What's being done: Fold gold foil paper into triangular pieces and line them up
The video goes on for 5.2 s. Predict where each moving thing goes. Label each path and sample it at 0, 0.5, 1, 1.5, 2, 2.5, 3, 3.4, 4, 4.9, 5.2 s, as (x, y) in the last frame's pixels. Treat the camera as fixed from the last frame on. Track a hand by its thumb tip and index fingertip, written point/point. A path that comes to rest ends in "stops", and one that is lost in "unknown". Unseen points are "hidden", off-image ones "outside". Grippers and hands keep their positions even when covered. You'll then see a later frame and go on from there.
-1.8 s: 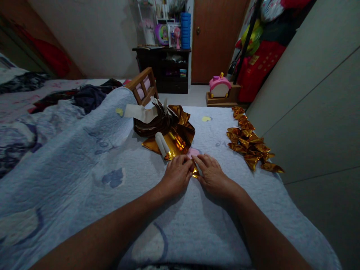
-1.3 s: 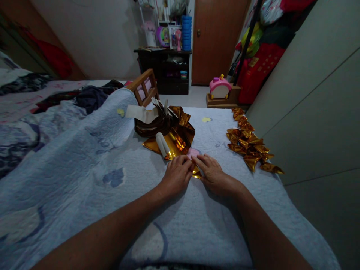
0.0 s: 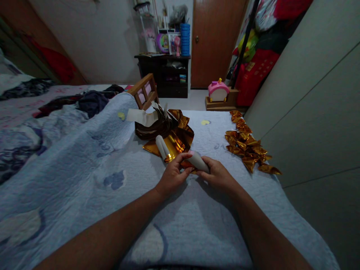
gold foil paper with white backing: (195, 163) (195, 160) (195, 161) (194, 160) (194, 159) (194, 159) (195, 161) (197, 166) (198, 170) (197, 173) (198, 175)
right hand: (197, 173)/(192, 162) (196, 170)/(195, 161) (195, 171)/(191, 160) (197, 172)/(193, 160) (197, 173)/(194, 162) (197, 172)/(194, 161) (197, 165)/(197, 155) (200, 164)/(198, 159) (201, 164)/(199, 161) stops

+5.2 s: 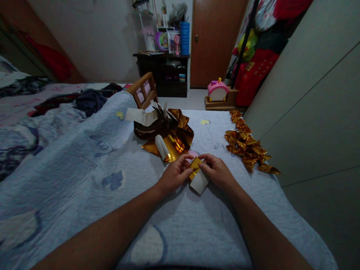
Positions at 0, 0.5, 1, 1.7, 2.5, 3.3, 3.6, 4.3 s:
left hand: (195, 170)/(195, 160) (193, 172)/(197, 165) (192, 172)/(194, 165) (195, 172)/(196, 173) (195, 176)/(197, 175) (196, 173)/(196, 172) stops
right hand: (198, 164)/(196, 162) (200, 166)/(198, 167) (201, 166)/(198, 167) (200, 166)/(195, 163) (200, 167)/(197, 168) (202, 169)/(196, 171) stops

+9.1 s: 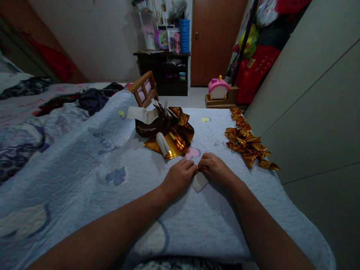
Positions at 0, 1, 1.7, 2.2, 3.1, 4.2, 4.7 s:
right hand: (202, 167)/(197, 172) (203, 168)/(197, 171) (203, 163)/(197, 164) (201, 163)/(196, 156) (201, 163)/(198, 149) (200, 165)/(201, 165) (198, 163)/(196, 162)

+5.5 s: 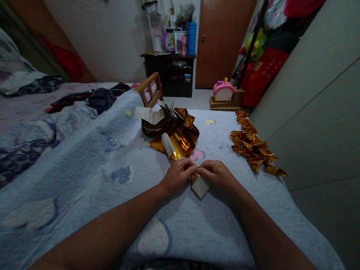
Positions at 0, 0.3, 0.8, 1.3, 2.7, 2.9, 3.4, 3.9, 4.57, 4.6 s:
gold foil paper with white backing: (200, 182) (200, 179) (196, 175) (193, 173) stops
left hand: (198, 168)/(195, 173) (197, 165)/(194, 170) (196, 163)/(194, 167) (194, 162)/(195, 164) (192, 156)/(194, 158) (193, 158)/(195, 160) stops
right hand: (197, 170)/(199, 177) (202, 166)/(204, 175) (203, 169)/(202, 175) (202, 177)/(198, 169) (201, 176)/(191, 166) (199, 176)/(194, 174) (201, 179)/(188, 174) (198, 180)/(188, 177) (193, 179)/(189, 181) (192, 179)/(189, 181)

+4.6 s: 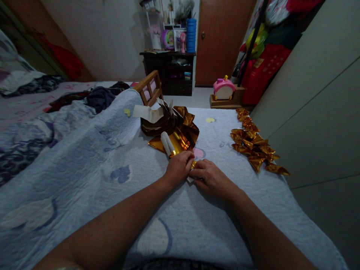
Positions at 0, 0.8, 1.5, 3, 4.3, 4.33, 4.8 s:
left hand: (192, 159)/(195, 160) (192, 164)/(192, 166) (189, 172)/(190, 172) (185, 173)/(186, 175) (188, 176)/(187, 175) stops
right hand: (192, 178)/(189, 180) (193, 174)/(191, 176) (195, 176)/(195, 180) (193, 174)/(192, 177) (194, 172)/(193, 174) stops

